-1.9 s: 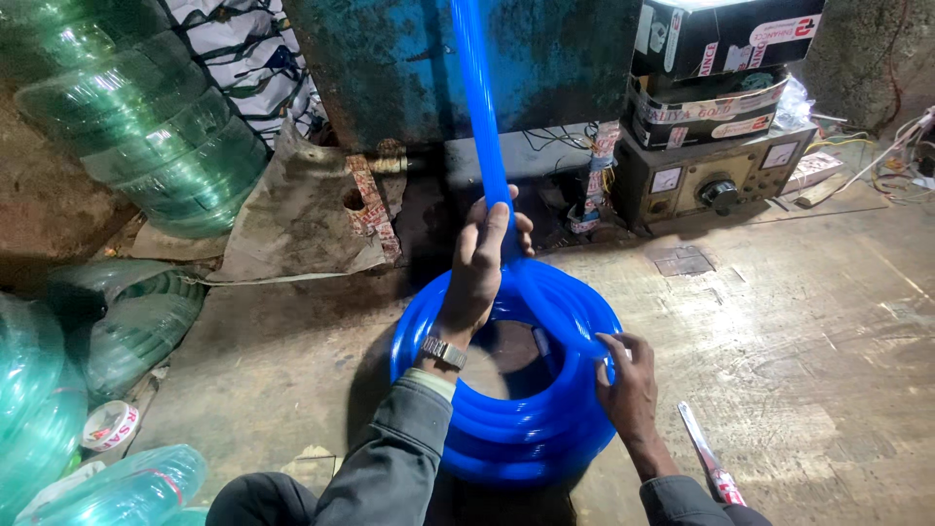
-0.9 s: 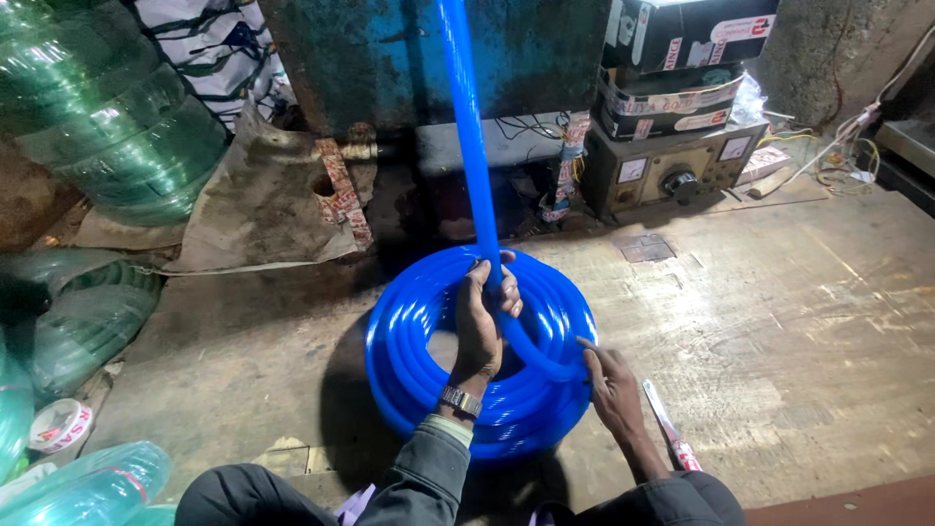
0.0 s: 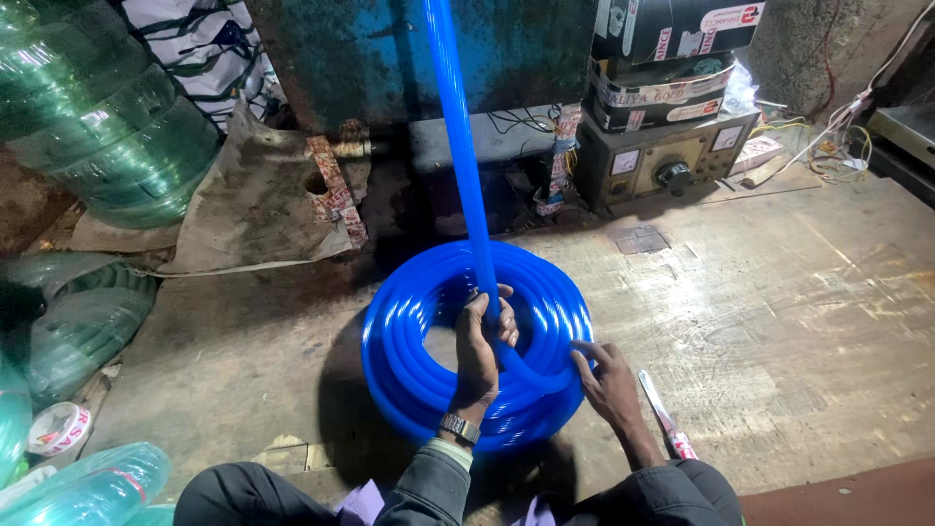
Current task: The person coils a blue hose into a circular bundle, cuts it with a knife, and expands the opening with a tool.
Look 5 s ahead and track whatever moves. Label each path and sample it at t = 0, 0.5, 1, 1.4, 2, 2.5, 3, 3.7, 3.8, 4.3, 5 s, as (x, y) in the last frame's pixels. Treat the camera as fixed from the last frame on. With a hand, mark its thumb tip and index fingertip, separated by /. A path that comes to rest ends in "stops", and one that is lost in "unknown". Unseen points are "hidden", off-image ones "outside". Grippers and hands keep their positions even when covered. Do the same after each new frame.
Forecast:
blue hose: (479, 276) (474, 278) (473, 279) (472, 279) (469, 281) (469, 281) (466, 283) (464, 282) (464, 282) (456, 281) (447, 280)
left hand: (483, 296)/(510, 292) (492, 307)/(507, 321) (472, 310)/(490, 328) (450, 267)/(444, 258) (413, 286)/(437, 269) (399, 306)/(425, 302) (404, 316)/(424, 325) (397, 322)/(412, 342) (410, 333)/(414, 356) (387, 332)/(394, 373) (374, 351)/(386, 364)
right hand: (572, 352)/(572, 346) (574, 354)/(576, 344) (564, 359)/(570, 345) (563, 359)/(570, 347) (565, 360)/(577, 343) (562, 362)/(578, 343) (560, 368)/(582, 344) (554, 371)/(577, 344) (552, 373)/(577, 342) (545, 397)/(578, 342) (544, 396)/(573, 343)

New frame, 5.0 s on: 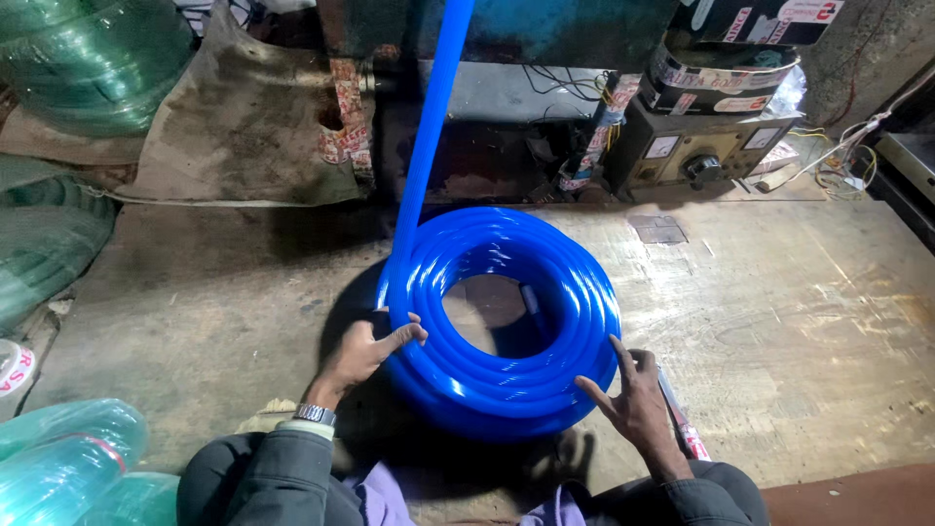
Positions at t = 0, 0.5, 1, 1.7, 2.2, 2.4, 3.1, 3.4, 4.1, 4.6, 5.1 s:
left hand: (419, 327)/(424, 340) (416, 322)/(424, 348) (413, 314)/(410, 316) (400, 311)/(398, 311) (400, 314)/(381, 305) (400, 316)/(391, 311) (401, 315)/(381, 297) (400, 298)/(385, 275) (400, 282)/(391, 261) (401, 280)/(395, 259) (401, 282)/(403, 262)
right hand: (577, 386)/(609, 333) (538, 418)/(529, 396) (524, 429)/(517, 402) (511, 428)/(499, 405) (513, 433)/(500, 404) (512, 427)/(498, 406) (511, 429)/(499, 404) (514, 428)/(500, 403) (507, 427)/(496, 399) (497, 430)/(475, 394) (488, 220)/(492, 220)

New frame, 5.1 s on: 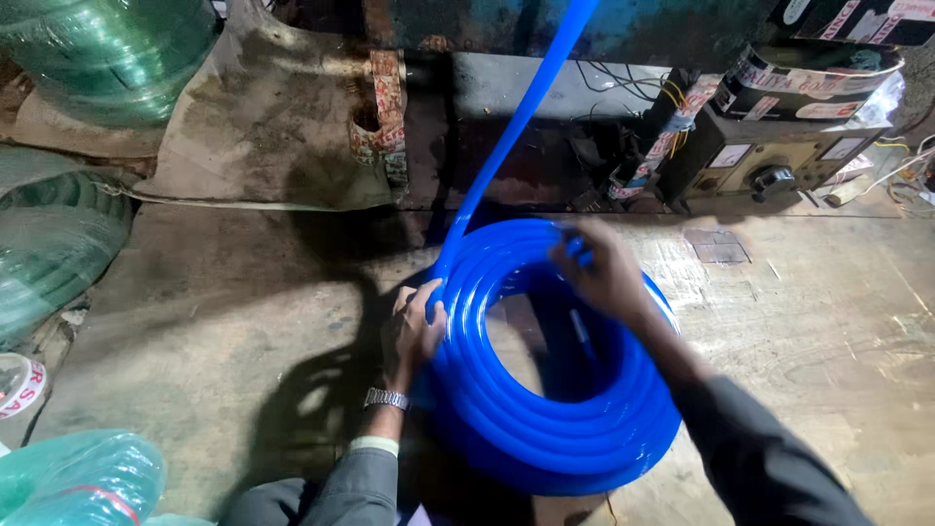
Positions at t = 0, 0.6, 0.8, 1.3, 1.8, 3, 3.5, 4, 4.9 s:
left hand: (440, 304)/(442, 281) (441, 298)/(445, 280) (442, 299)/(441, 275) (438, 299)/(449, 283) (440, 299)/(449, 282) (442, 295)/(451, 279) (440, 293)/(448, 278) (414, 287)/(428, 272) (438, 290)/(427, 296)
right hand: (553, 248)/(557, 247) (574, 31)/(591, 9) (591, 106)/(599, 90) (686, 148)/(699, 117) (658, 160)/(677, 140) (672, 183)/(693, 160) (660, 198)/(673, 176) (655, 223)/(667, 204) (650, 251)/(657, 229)

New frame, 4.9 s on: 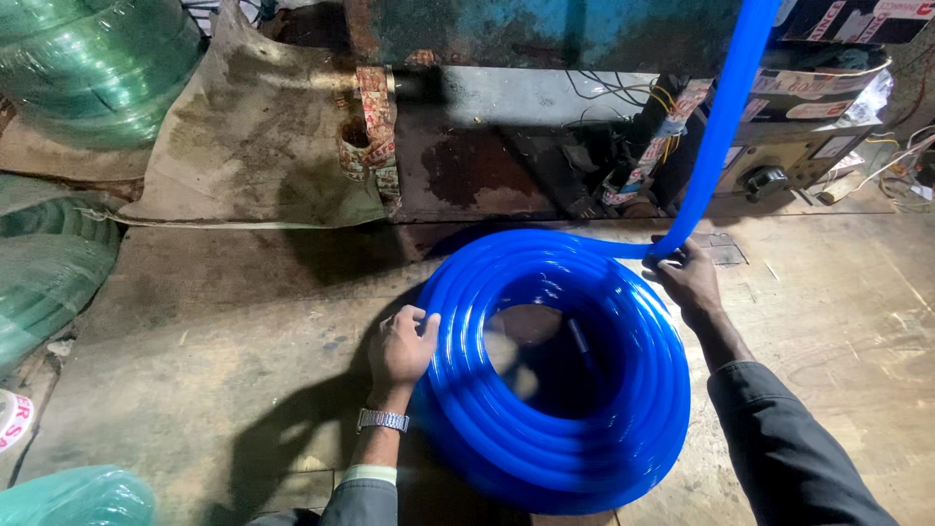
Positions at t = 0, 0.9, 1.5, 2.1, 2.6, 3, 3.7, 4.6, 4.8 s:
blue hose: (542, 282) (545, 284) (552, 287) (556, 289) (563, 290) (566, 290) (575, 293) (627, 305) (633, 305)
left hand: (435, 310)/(423, 316) (438, 315)/(444, 299) (424, 312)/(434, 296) (435, 336)/(438, 315) (440, 348)/(435, 322) (440, 357)/(429, 326) (445, 335)/(441, 321) (792, 213)/(701, 153) (747, 253)/(707, 246)
right hand: (648, 261)/(654, 238) (723, 231)/(739, 202) (730, 292)/(748, 265) (726, 318)/(749, 295) (717, 341)/(744, 321) (719, 345)/(749, 328) (698, 371)/(726, 357) (676, 388)/(690, 362) (683, 386)/(693, 356)

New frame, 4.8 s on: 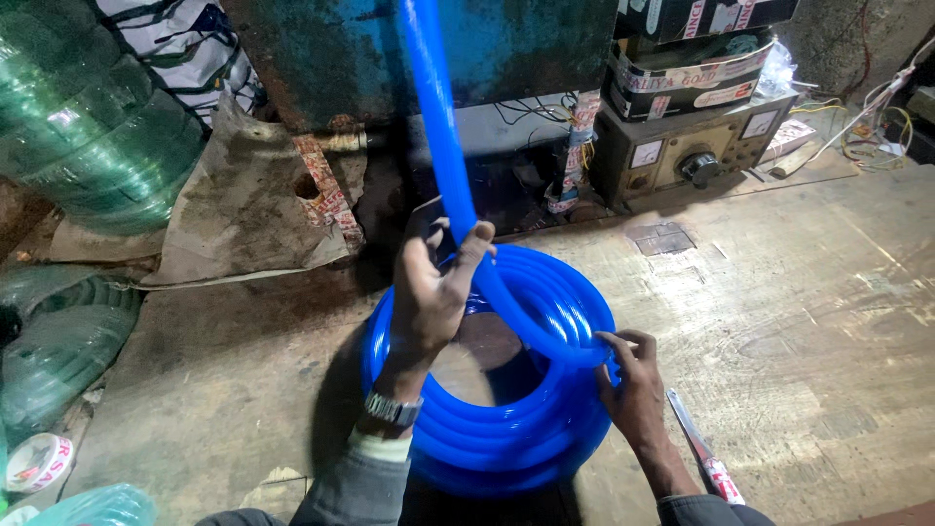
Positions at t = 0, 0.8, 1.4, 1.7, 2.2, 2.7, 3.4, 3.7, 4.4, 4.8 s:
left hand: (486, 228)/(473, 228) (507, 312)/(504, 269) (499, 345)/(499, 305) (499, 356)/(497, 317) (502, 372)/(504, 337) (498, 382)/(503, 353) (495, 433)/(515, 423) (482, 425)/(511, 440) (461, 439)/(487, 457) (454, 444)/(481, 458)
right hand: (593, 361)/(598, 333) (621, 341)/(619, 335) (619, 341)/(629, 320) (617, 346)/(630, 330) (617, 352)/(626, 338) (618, 351)/(625, 336) (611, 359)/(617, 341) (609, 358)/(619, 340) stops

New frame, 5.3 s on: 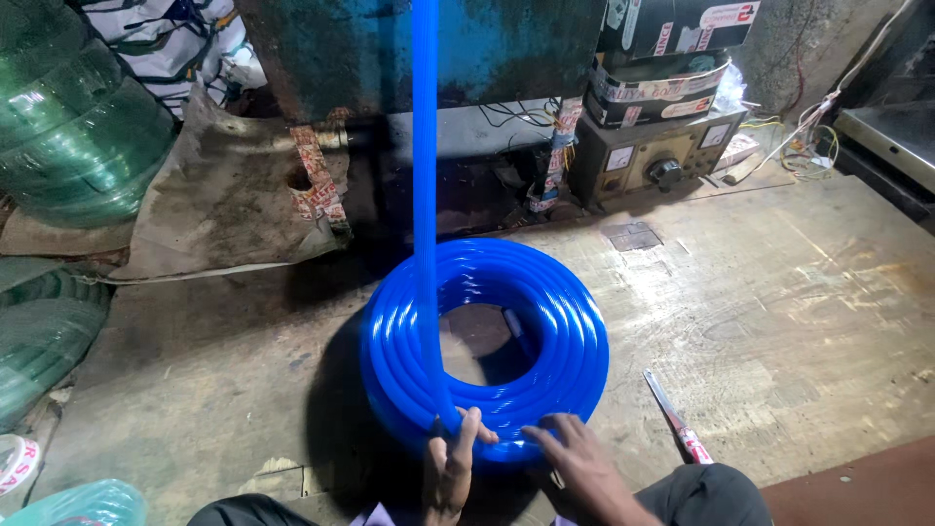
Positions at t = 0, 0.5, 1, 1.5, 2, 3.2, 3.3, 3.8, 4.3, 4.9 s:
left hand: (472, 409)/(485, 446) (410, 369)/(420, 378) (385, 365)/(393, 364) (375, 371)/(380, 363) (374, 368)/(385, 367) (376, 366)/(365, 386) (374, 365)/(346, 362) (380, 369)/(351, 359) (373, 357)/(349, 342) (368, 344)/(354, 327)
right hand: (528, 468)/(521, 431) (548, 453)/(528, 428) (538, 455)/(529, 430) (534, 456)/(530, 437) (533, 457)/(527, 440) (528, 468)/(495, 447) (521, 466)/(494, 445) (528, 473)/(491, 448) (524, 478)/(487, 447) (423, 446)/(407, 422)

